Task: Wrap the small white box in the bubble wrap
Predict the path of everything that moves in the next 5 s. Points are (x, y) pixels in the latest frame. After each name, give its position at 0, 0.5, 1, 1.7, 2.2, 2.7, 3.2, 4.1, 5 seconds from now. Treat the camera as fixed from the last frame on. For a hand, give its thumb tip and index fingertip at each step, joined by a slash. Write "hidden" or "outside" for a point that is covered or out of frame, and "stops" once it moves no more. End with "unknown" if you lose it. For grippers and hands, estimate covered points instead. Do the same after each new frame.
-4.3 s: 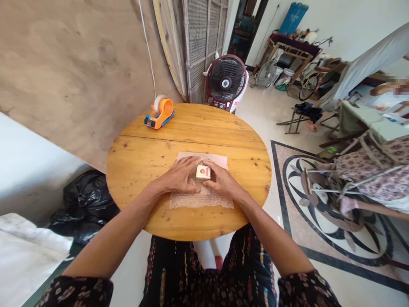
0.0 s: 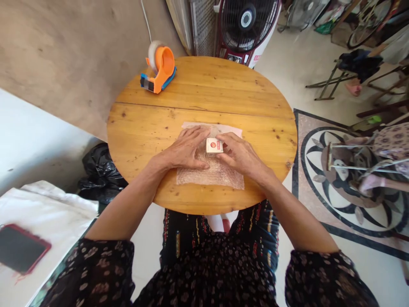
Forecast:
pinkish bubble wrap sheet: (211, 157) (211, 157) (211, 145) (212, 141) (212, 141) (215, 145) (215, 144) (215, 147) (218, 149)
right hand: (219, 154)/(213, 138) (220, 187)/(215, 175) (226, 158)/(221, 160) (223, 141)/(220, 142) (221, 138)/(217, 143) (224, 143)/(217, 146) (223, 143)/(219, 131) (222, 143)/(217, 137) (222, 143)/(213, 138)

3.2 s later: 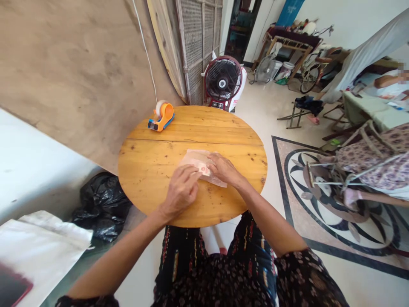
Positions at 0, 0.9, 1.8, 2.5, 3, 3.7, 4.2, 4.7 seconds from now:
pinkish bubble wrap sheet: (203, 166) (204, 168) (207, 170) (209, 171) (212, 173) (212, 171) (212, 169) (219, 166)
left hand: (192, 178)/(200, 168) (194, 168)/(183, 156) (198, 166)/(196, 168) (200, 166)/(200, 168) (202, 173)/(201, 176) (204, 172)/(206, 173) stops
right hand: (209, 165)/(206, 157) (209, 165)/(205, 161) (208, 165)/(202, 162) (208, 166)/(204, 163) (208, 166)/(205, 165) (211, 162)/(209, 164) (208, 148)/(205, 146) (220, 146)/(219, 147)

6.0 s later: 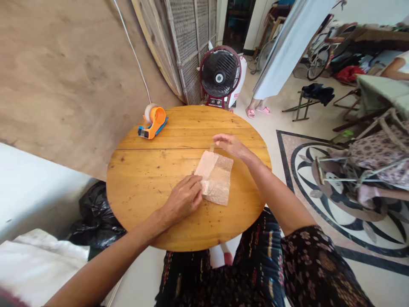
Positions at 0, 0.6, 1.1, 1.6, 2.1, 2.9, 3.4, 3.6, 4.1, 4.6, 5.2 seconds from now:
pinkish bubble wrap sheet: (215, 177) (209, 179) (203, 176) (202, 177) (201, 178) (202, 177) (200, 176) (199, 176) (195, 175) stops
left hand: (198, 190)/(201, 193) (198, 190)/(202, 192) (199, 194)/(201, 195) (199, 193)/(200, 197) (199, 193)/(200, 196) (201, 195)/(206, 192) (200, 194)/(206, 190) (200, 193)/(206, 188) (200, 193)/(202, 192) (198, 195)/(202, 195) (193, 198)/(199, 199)
right hand: (215, 145)/(212, 142) (228, 193)/(229, 187) (218, 187)/(221, 191) (215, 181)/(218, 186) (213, 182)/(221, 187) (219, 189)/(219, 187) (214, 184)/(219, 191) (211, 182)/(216, 192) (201, 183)/(206, 192) (201, 188)/(201, 193) (203, 196)/(197, 193)

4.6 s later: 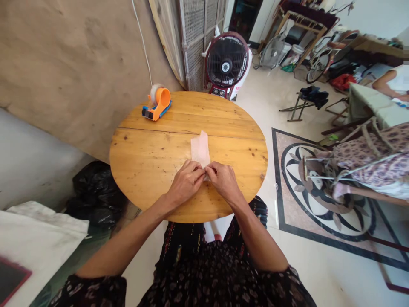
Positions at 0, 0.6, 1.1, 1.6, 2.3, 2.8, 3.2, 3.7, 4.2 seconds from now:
right hand: (207, 168)/(205, 173) (208, 175)/(202, 173) (209, 177)/(202, 175) (207, 178)/(201, 174) (203, 159)/(197, 158) (205, 157)/(201, 160) (206, 142)/(201, 129) (206, 142)/(201, 146) (206, 147)/(201, 149)

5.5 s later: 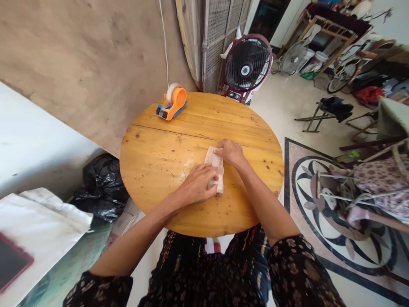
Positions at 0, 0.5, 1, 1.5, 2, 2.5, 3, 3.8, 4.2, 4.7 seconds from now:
pinkish bubble wrap sheet: (215, 167) (215, 167) (215, 166) (218, 178) (215, 185) (215, 185) (215, 187) (217, 187) (214, 183) (213, 179)
left hand: (214, 185)/(216, 182) (215, 184)/(216, 184) (214, 185)/(218, 185) (214, 187)/(215, 183) (212, 187)/(213, 175) (204, 198)/(214, 183) (209, 191)/(218, 183) (216, 191)/(218, 181) (212, 178)/(208, 184) (213, 177)/(212, 170)
right hand: (216, 150)/(220, 149) (216, 151)/(218, 150) (217, 144)/(219, 146) (222, 169)/(225, 172) (219, 192)/(218, 193) (216, 199)/(214, 200) (216, 202)/(213, 203) (217, 201)/(222, 169) (214, 187)/(223, 159) (215, 176)/(223, 156)

